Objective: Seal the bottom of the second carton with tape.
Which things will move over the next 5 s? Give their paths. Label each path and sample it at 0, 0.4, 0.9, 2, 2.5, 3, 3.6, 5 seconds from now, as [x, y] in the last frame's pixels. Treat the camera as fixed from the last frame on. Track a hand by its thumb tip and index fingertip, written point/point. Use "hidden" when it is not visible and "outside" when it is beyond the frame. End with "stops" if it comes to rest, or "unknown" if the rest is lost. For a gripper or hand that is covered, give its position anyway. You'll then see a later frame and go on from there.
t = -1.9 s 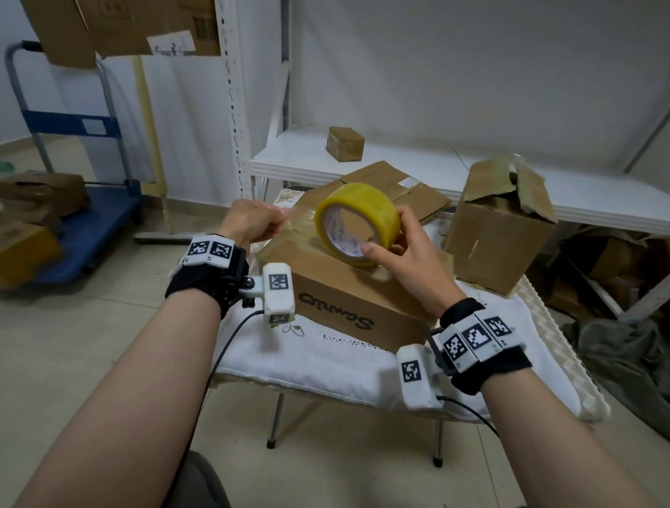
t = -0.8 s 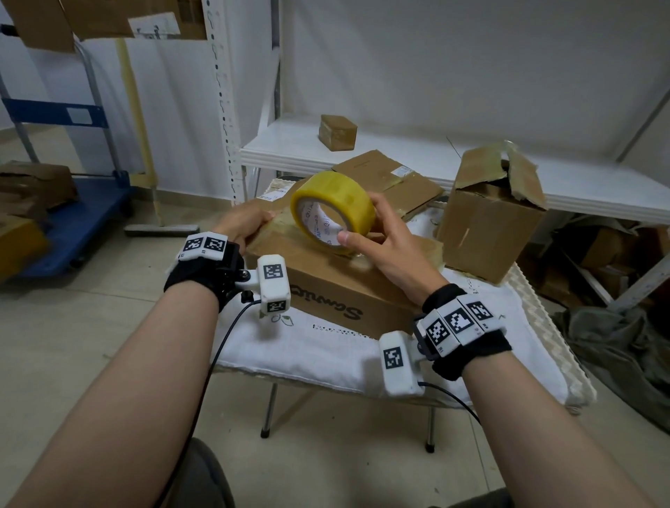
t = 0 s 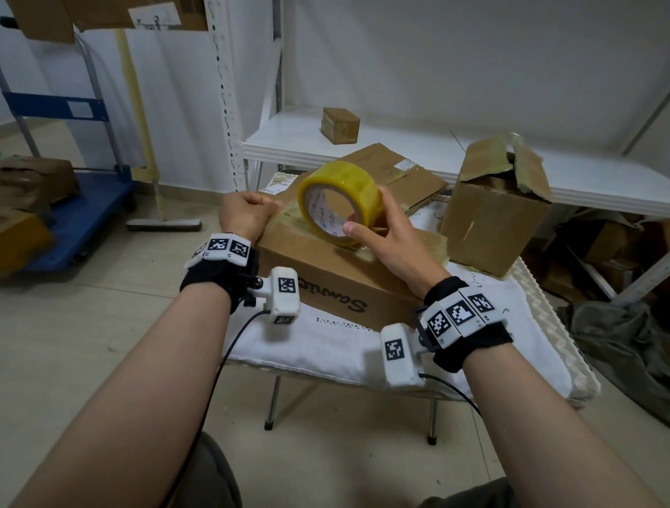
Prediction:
yellowish packing tape roll: [339, 202] [342, 202] [356, 206] [345, 201] [346, 201] [345, 198] [348, 197] [402, 209]
left hand: [283, 205]/[277, 208] [286, 193]/[282, 207] [287, 199]/[286, 202] [307, 213]/[306, 211] [312, 217]/[309, 214] [307, 222]/[312, 218] [313, 215]/[311, 211] [329, 221]/[328, 220]
right hand: [344, 221]/[354, 190] [342, 230]/[360, 200] [366, 216]/[372, 180] [355, 213]/[367, 191] [356, 211]/[368, 187] [355, 217]/[373, 177] [355, 222]/[372, 204] [414, 214]/[424, 178]

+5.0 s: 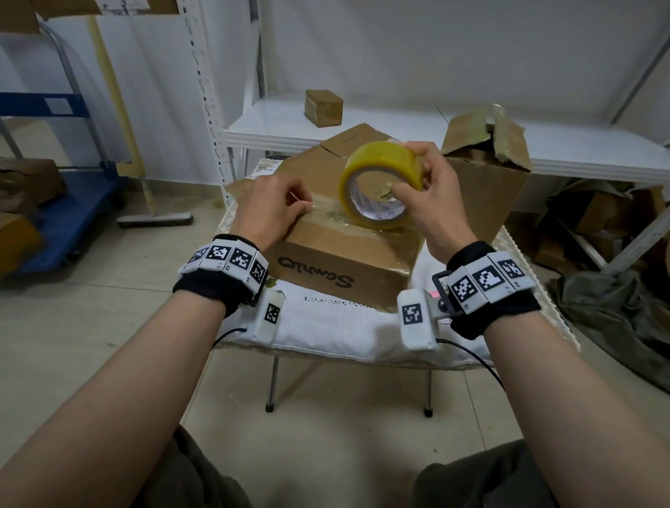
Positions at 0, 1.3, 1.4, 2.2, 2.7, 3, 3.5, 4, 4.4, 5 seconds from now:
yellowish packing tape roll: [380, 184] [375, 187] [371, 187] [370, 186] [383, 186] [389, 190] [394, 191] [389, 189] [388, 190] [408, 189]
left hand: [310, 201]/[309, 201] [328, 209]/[328, 208] [327, 208]/[329, 209] [346, 211]/[327, 218] [345, 208]/[327, 211] [344, 209]/[327, 213] [342, 217]/[349, 211] [352, 231]/[350, 239] [355, 224]/[351, 239] [353, 223]/[361, 218]
right hand: [391, 189]/[399, 152] [384, 205]/[394, 181] [383, 204]/[391, 174] [381, 207]/[394, 182] [397, 192]/[397, 172] [399, 186]/[401, 160] [407, 201]/[412, 190] [395, 209]/[410, 190] [400, 206]/[407, 196] [427, 193]/[425, 177]

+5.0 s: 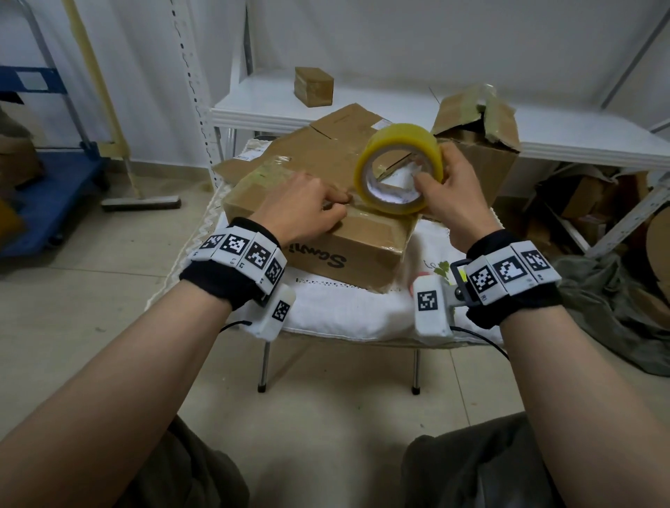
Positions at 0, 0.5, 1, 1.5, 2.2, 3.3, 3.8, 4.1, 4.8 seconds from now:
yellowish packing tape roll: [398, 169] [411, 176] [408, 177] [408, 177] [406, 177] [420, 174] [441, 184] [442, 185] [433, 184]
left hand: [343, 202]/[351, 199] [348, 189]/[351, 194] [350, 195]/[360, 195] [365, 204]/[367, 196] [366, 209]/[365, 202] [366, 208]/[372, 197] [367, 206]/[376, 193] [367, 206]/[386, 197] [388, 212]/[388, 203]
right hand: [416, 173]/[414, 157] [430, 176]/[425, 157] [425, 182]/[427, 165] [418, 189]/[430, 174] [416, 185]/[423, 184] [440, 175]/[437, 154] [457, 190]/[458, 178] [447, 195]/[459, 181] [427, 208]/[434, 195]

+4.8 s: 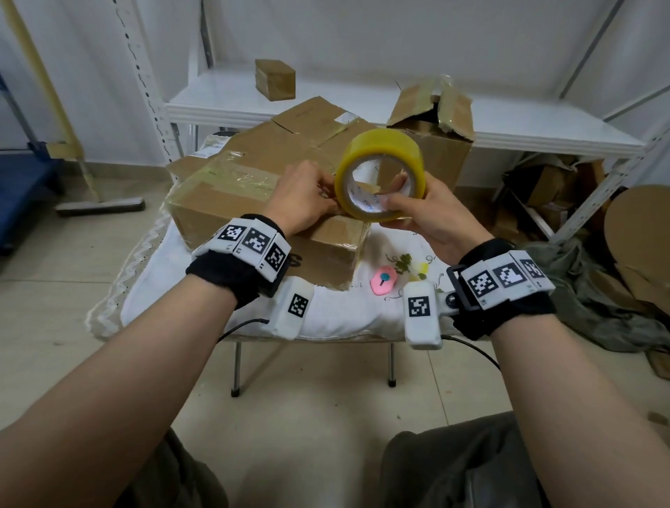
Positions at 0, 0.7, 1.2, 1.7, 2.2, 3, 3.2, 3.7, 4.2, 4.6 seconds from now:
yellowish packing tape roll: [380, 175] [407, 178] [410, 186] [426, 193] [428, 228] [419, 245] stops
small pink cutter: [383, 280] [383, 280] [383, 280] [383, 280] [383, 280] [383, 280] [377, 289] [375, 295] [422, 191] [419, 186]
left hand: [344, 206]/[344, 196] [347, 202]/[347, 200] [347, 216]/[363, 213] [378, 234]/[360, 210] [375, 233]/[394, 197] [370, 231]/[391, 206] [370, 230]/[391, 204] [374, 230]/[389, 205] [375, 238]/[367, 196] [376, 240]/[375, 203]
right hand: [382, 201]/[389, 187] [428, 188]/[426, 178] [427, 195]/[426, 182] [440, 206]/[434, 183] [436, 246]/[438, 226] [385, 254]/[383, 256] [381, 292]/[359, 281] [368, 295]/[377, 283] [421, 184]/[419, 188] [418, 180]/[418, 187]

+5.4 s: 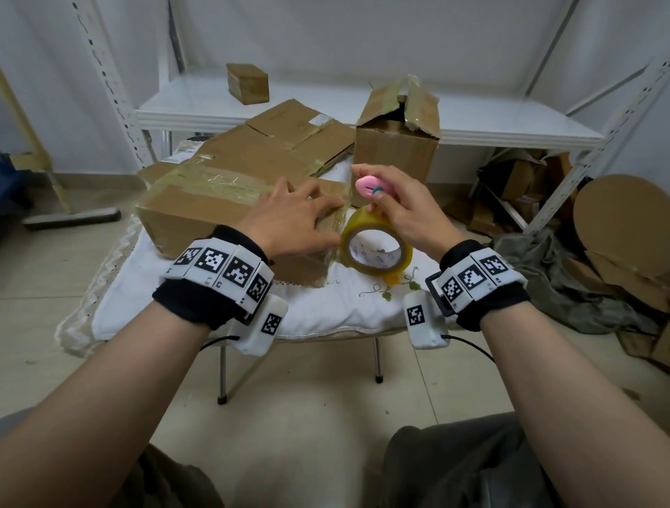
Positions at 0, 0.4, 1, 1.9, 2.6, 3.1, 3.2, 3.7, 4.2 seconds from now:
small pink cutter: [372, 188] [378, 194] [353, 214] [353, 206] [406, 171] hidden hidden hidden [399, 245]
left hand: [348, 234]/[344, 198] [345, 235]/[343, 196] [347, 236]/[343, 200] [346, 237]/[343, 203] [345, 238]/[344, 198] [344, 200]/[339, 204] [346, 198]/[337, 199] [357, 201]/[330, 179] [355, 204]/[330, 183]
right hand: [377, 191]/[356, 170] [381, 203]/[363, 189] [355, 217]/[341, 215] [354, 207]/[344, 207] [398, 171]/[389, 162] [401, 208]/[393, 216] [380, 193]/[380, 214] [358, 200]/[369, 221] [356, 202]/[366, 220]

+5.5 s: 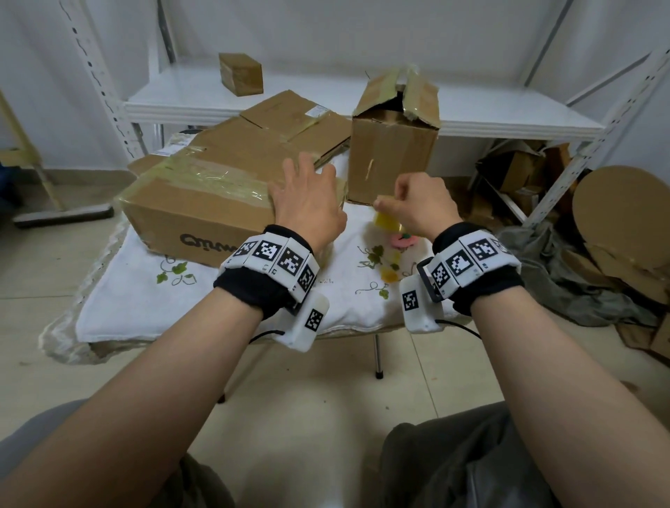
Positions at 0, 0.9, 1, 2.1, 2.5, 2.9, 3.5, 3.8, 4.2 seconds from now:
yellowish packing tape roll: [389, 221] [346, 240] stops
brown Sanrio carton: [228, 212] [254, 220] [254, 220] [243, 144] [261, 218] stops
left hand: [338, 211]/[326, 187] [204, 154]/[173, 139] [197, 164]/[167, 160] [40, 35]/[121, 88] [199, 174]/[172, 177] [172, 183]/[170, 192] [169, 214]/[169, 212] [139, 187]/[147, 208] [140, 237]/[144, 224]
right hand: [375, 197]/[401, 204] [327, 186]/[340, 200] [327, 184]/[337, 206] [378, 92]/[339, 124] [322, 180]/[332, 182] [318, 190]/[331, 191] [329, 145]/[330, 188] [344, 173]/[338, 194] [340, 183]/[341, 187]

